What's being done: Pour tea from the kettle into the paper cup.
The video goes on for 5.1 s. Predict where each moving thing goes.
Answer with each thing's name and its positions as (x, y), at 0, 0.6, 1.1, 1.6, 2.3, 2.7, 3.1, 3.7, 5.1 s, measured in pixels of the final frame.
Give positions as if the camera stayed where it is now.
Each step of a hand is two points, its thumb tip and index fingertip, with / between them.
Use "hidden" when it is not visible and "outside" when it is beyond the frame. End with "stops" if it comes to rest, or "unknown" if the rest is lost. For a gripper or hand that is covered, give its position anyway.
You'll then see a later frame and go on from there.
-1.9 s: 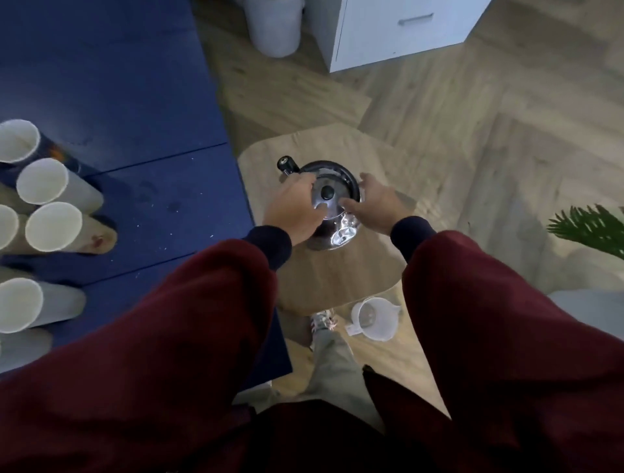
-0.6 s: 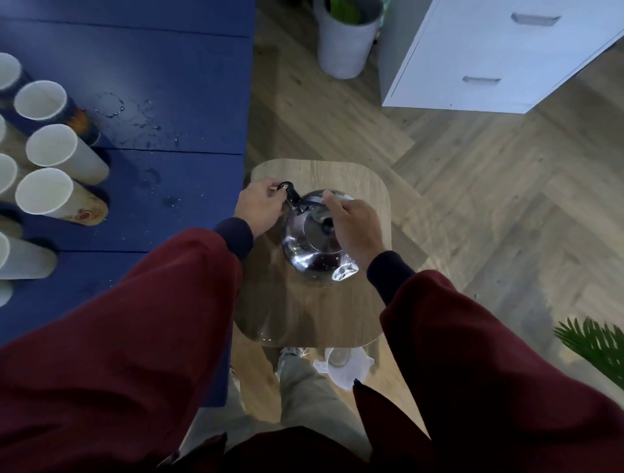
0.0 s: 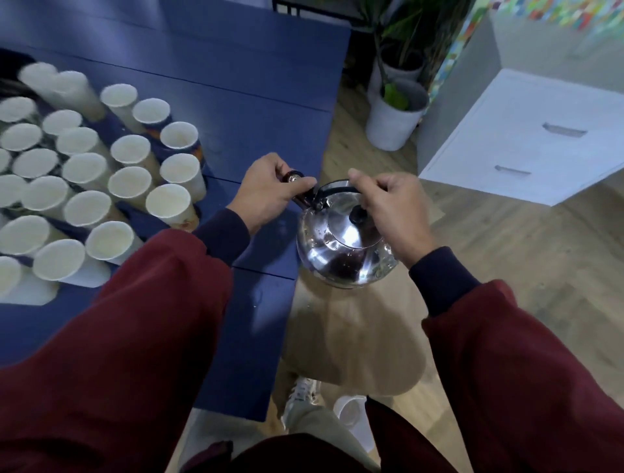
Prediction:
stainless steel kettle: (347, 234) (195, 203) (191, 206) (198, 199) (206, 198) (198, 194) (192, 171) (201, 161) (210, 156)
left hand: (315, 179)/(287, 178) (144, 195)/(128, 176) (176, 213)/(161, 191) (176, 214)/(165, 190) (182, 220)/(166, 187) (176, 217)/(159, 177) (165, 174)/(159, 156) (181, 175)/(173, 162) (169, 154)/(166, 140)
right hand: (351, 168)/(369, 208) (205, 127)/(236, 168) (192, 143)/(229, 179) (187, 150)/(222, 174) (186, 146)/(228, 171) (196, 131)/(233, 164) (189, 107)/(222, 139) (188, 104)/(226, 132) (208, 90)/(243, 130)

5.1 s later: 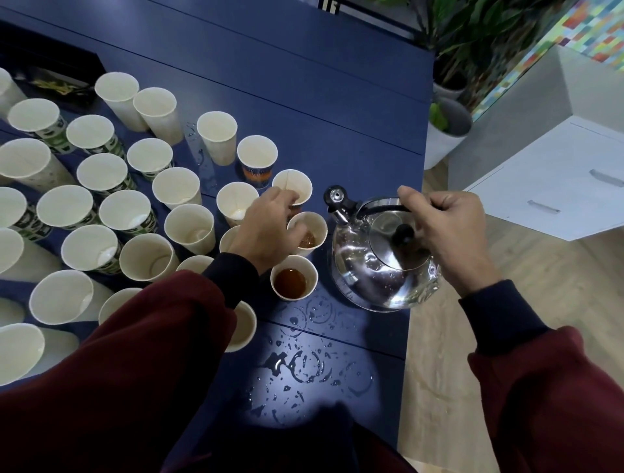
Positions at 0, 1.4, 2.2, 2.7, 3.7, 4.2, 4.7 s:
stainless steel kettle: (384, 255) (378, 203) (389, 177) (368, 288) (328, 309) (318, 316) (297, 330)
left hand: (299, 222)/(293, 201) (281, 192)/(284, 181) (261, 204)/(257, 187) (258, 268)/(232, 230) (252, 270)/(243, 229) (254, 273)/(244, 228) (235, 288)/(229, 267)
right hand: (403, 184)/(428, 229) (372, 135)/(401, 170) (428, 58)/(435, 129) (392, 178)/(395, 234) (335, 214)/(359, 264) (330, 218)/(348, 271) (327, 234)/(340, 292)

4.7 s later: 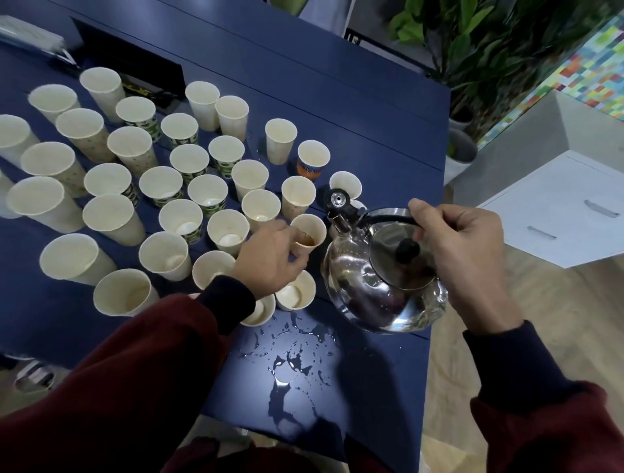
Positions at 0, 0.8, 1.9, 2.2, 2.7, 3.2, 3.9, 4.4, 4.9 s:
stainless steel kettle: (384, 269) (403, 321) (428, 327) (418, 322) (381, 301) (371, 303) (382, 306) (368, 310) (353, 256)
left hand: (307, 255)/(298, 240) (324, 320)/(299, 285) (324, 322)/(303, 281) (306, 314)/(275, 278) (275, 323)/(242, 287) (278, 324)/(245, 296) (281, 322)/(252, 296) (282, 315)/(249, 290) (267, 270)/(251, 246)
right hand: (416, 197)/(418, 242) (393, 264)/(420, 294) (413, 264)/(439, 299) (425, 245)/(442, 285) (371, 225)/(401, 264) (337, 240)/(373, 270) (346, 249)/(379, 271) (357, 221)/(376, 269) (353, 173)/(370, 219)

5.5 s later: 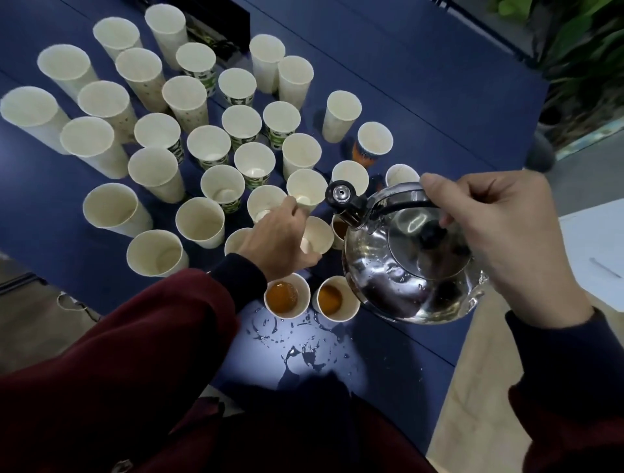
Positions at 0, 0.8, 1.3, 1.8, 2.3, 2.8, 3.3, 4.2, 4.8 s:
stainless steel kettle: (412, 254) (425, 263) (436, 272) (428, 269) (420, 221) (408, 197) (412, 198) (405, 196) (441, 180)
left hand: (315, 256)/(307, 217) (319, 265)/(311, 225) (319, 269)/(308, 229) (322, 269)/(309, 228) (305, 199)/(290, 182) (315, 208)/(304, 176) (319, 212)/(309, 173) (325, 212)/(309, 171) (343, 192)/(330, 163)
right hand: (429, 172)/(447, 227) (435, 182)/(453, 233) (439, 193)/(464, 245) (434, 190)/(459, 243) (454, 131)/(462, 191) (420, 119)/(436, 173) (420, 124)/(436, 175) (426, 120)/(437, 173) (505, 95)/(493, 148)

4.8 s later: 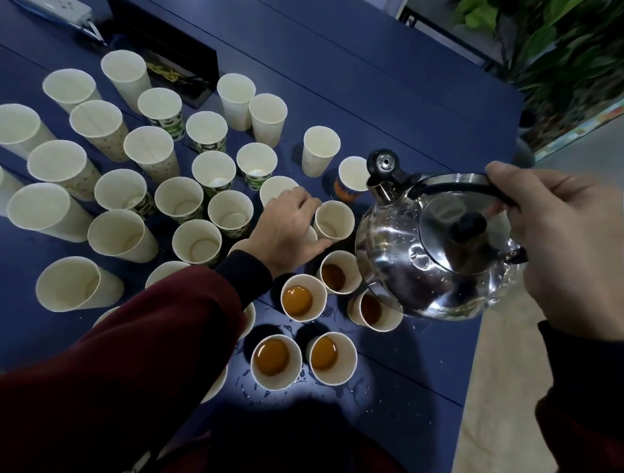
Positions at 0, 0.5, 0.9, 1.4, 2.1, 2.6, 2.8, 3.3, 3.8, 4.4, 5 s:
stainless steel kettle: (434, 246) (440, 258) (441, 261) (439, 265) (440, 230) (463, 208) (460, 208) (453, 209) (458, 210) (452, 208) (424, 179)
left hand: (328, 241)/(312, 209) (331, 242)/(319, 214) (334, 239)/(321, 213) (334, 241)/(321, 212) (342, 208)/(331, 177) (362, 195)/(351, 158) (361, 193)/(353, 152) (370, 199)/(357, 163) (369, 196)/(356, 163) (364, 192)/(348, 165) (324, 169)/(309, 148)
right hand: (496, 158)/(487, 211) (459, 175)/(465, 224) (457, 179)/(463, 228) (454, 185)/(460, 231) (504, 140)/(491, 197) (504, 118)/(496, 166) (492, 125)/(487, 170) (466, 129)/(468, 171) (467, 126)/(469, 170) (497, 120)/(482, 173) (464, 74)/(453, 135)

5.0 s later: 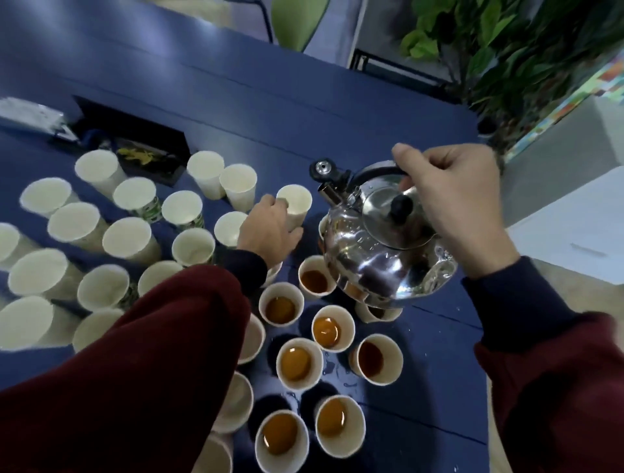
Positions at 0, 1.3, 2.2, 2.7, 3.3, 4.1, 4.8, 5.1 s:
stainless steel kettle: (387, 235) (379, 197) (371, 200) (257, 289) (79, 262) (114, 230) (140, 242) (131, 244)
white paper cup: (271, 270) (271, 270) (271, 270) (271, 270) (271, 270) (258, 253) (260, 242) (256, 242)
left hand: (299, 224)/(282, 206) (304, 222)/(291, 200) (285, 220)/(268, 194) (257, 164)/(262, 223) (80, 154)/(82, 194) (144, 153)/(140, 173) (196, 180)/(194, 188) (189, 177)/(186, 192)
right hand: (401, 141)/(405, 191) (357, 126)/(374, 160) (379, 110)/(383, 159) (246, 200)/(256, 228) (195, 215)/(180, 227) (250, 265)/(275, 243) (246, 260)/(266, 222) (243, 259)/(263, 222)

